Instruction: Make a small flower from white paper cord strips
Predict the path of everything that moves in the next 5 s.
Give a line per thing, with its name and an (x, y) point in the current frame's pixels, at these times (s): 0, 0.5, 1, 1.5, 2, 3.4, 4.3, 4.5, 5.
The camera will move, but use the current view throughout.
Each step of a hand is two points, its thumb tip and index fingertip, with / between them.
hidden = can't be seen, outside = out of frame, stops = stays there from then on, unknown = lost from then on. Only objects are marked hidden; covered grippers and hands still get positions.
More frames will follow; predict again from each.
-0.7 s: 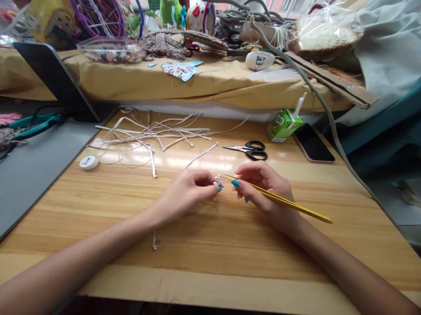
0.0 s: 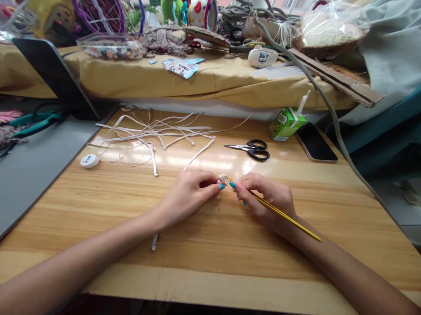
yellow tweezers: (274, 208) (270, 223) (287, 197) (272, 192) (274, 190) (265, 196) (268, 191) stops
left hand: (219, 186)/(225, 190) (219, 185)/(225, 187) (220, 180)/(223, 185) (216, 168)/(219, 175) (221, 182)/(222, 184) (215, 176)/(217, 179) (215, 175)/(216, 177) (214, 176)/(217, 178) (221, 186)/(222, 178)
right hand: (236, 186)/(240, 199) (236, 192)/(235, 204) (249, 167)/(236, 169) (234, 176)/(223, 173) (233, 175)/(223, 176) (230, 182)/(218, 179) (233, 176)/(224, 177) (233, 175)/(226, 179) (234, 176)/(227, 183)

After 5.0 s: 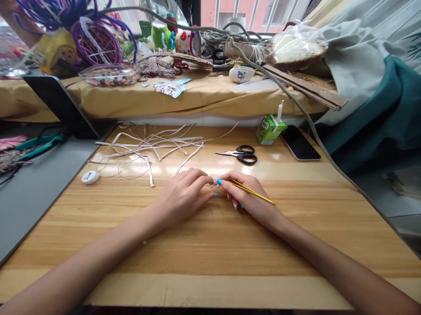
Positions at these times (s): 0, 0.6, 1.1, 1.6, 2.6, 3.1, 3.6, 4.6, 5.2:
yellow tweezers: (251, 191) (240, 184) (224, 169) stops
white paper cord with thin tie: (215, 184) (211, 187) (208, 189) (208, 189) (211, 188) (211, 188) (210, 191) (212, 188) (215, 180)
left hand: (212, 191)/(212, 183) (206, 183)/(207, 187) (204, 181)/(206, 186) (202, 176)/(206, 176) (207, 183)/(212, 183) (206, 185)/(210, 185) (208, 185)/(210, 184) (207, 183)/(211, 184) (203, 181)/(208, 182)
right hand: (222, 181)/(218, 188) (236, 174)/(222, 163) (215, 185)/(206, 186) (215, 186)/(209, 190) (215, 186)/(209, 187) (216, 187)/(207, 189) (217, 187)/(205, 188) (217, 183)/(211, 187) (219, 175)/(216, 179)

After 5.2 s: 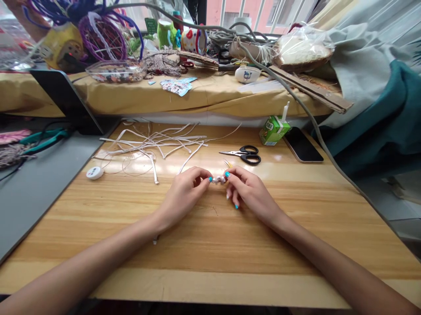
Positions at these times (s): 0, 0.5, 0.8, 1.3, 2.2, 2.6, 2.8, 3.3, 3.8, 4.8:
white paper cord with thin tie: (220, 179) (218, 180) (220, 180) (216, 188) (219, 181) (219, 182) (219, 182) (217, 179) (219, 179) (222, 172)
left hand: (208, 180)/(213, 181) (210, 180)/(215, 182) (210, 180)/(214, 181) (211, 180)/(216, 181) (210, 182)/(220, 177) (213, 180)/(219, 179) (214, 182)/(218, 182) (212, 178)/(212, 183) (214, 183)/(210, 189) (212, 183)/(215, 181)
right hand: (225, 175)/(220, 179) (219, 183)/(214, 173) (222, 184)/(216, 174) (218, 192)/(213, 169) (221, 184)/(213, 176) (220, 180)/(213, 176) (221, 179)/(212, 176) (220, 181)/(215, 183) (221, 179)/(217, 184) (230, 174)/(226, 177)

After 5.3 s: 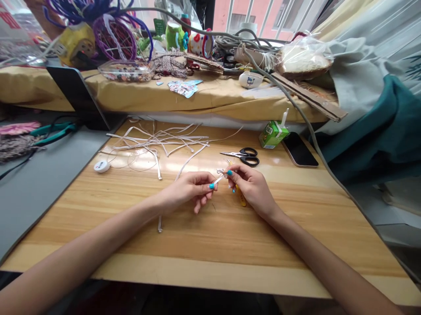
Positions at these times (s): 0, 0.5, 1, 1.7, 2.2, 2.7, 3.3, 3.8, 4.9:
white paper cord with thin tie: (220, 176) (230, 178) (213, 185) (214, 180) (218, 183) (224, 184) (219, 182) (228, 172) (225, 169)
left hand: (219, 189)/(217, 191) (223, 204)/(220, 208) (215, 182)/(218, 180) (214, 180)/(215, 177) (210, 177)/(213, 178) (203, 172)/(207, 173) (199, 166)/(201, 168) (203, 178)/(206, 181) (176, 147)/(180, 137)
right hand: (229, 171)/(225, 174) (243, 165)/(240, 166) (222, 179)/(217, 180) (222, 179)/(218, 183) (225, 178)/(221, 181) (228, 178)/(224, 181) (229, 178)/(225, 182) (236, 172)/(231, 174) (241, 166)/(234, 163)

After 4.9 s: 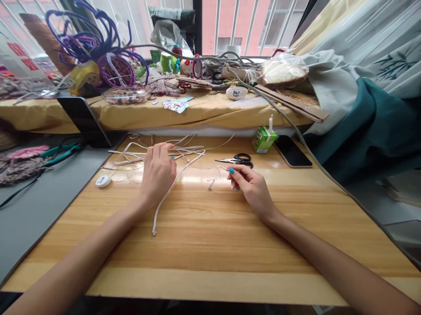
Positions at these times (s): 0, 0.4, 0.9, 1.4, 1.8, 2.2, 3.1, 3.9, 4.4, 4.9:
white paper cord with thin tie: (218, 174) (216, 181) (220, 173) (224, 174) (227, 176) (223, 160) (227, 160) (230, 160) (201, 200) (200, 200)
left hand: (171, 157)/(174, 147) (210, 187)/(214, 190) (198, 181)/(196, 192) (199, 189)/(196, 193) (198, 192)/(192, 195) (185, 168)/(189, 173) (184, 167)/(180, 174) (182, 172)/(189, 170) (174, 160)/(176, 162) (175, 170)/(184, 168)
right hand: (232, 170)/(226, 169) (225, 177)/(216, 174) (251, 155)/(249, 152) (262, 149)/(264, 147) (271, 141)/(265, 142) (269, 142)/(265, 135) (284, 133)/(282, 136) (292, 133)/(287, 129) (244, 164)/(236, 159) (245, 159)/(238, 155)

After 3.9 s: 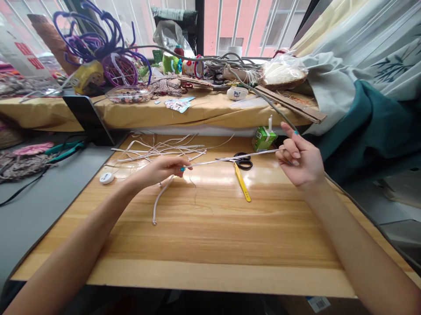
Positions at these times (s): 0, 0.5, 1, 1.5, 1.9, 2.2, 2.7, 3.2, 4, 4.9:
white paper cord with thin tie: (230, 158) (201, 197) (200, 197) (204, 208) (206, 210) (207, 205) (219, 208) (222, 201) (219, 190) (214, 187)
black-handled scissors: (237, 160) (237, 160) (234, 156) (232, 156) (232, 156) (232, 156) (232, 156) (241, 168) (231, 177) (225, 187)
left hand: (184, 169)/(190, 168) (176, 158)/(178, 160) (177, 168)/(185, 166) (186, 175)/(194, 176) (185, 189)/(186, 191) (182, 186)/(183, 191) (199, 182)/(200, 186) (200, 174)/(199, 182) (195, 169)/(198, 174) (194, 167)/(199, 171)
right hand: (290, 133)/(285, 129) (244, 163)/(236, 158) (245, 158)/(238, 154) (239, 162)/(238, 149) (239, 164)/(238, 150) (238, 165)/(239, 150) (237, 167)/(234, 152) (244, 171)/(238, 166) (229, 182)/(219, 175) (223, 195)/(213, 186)

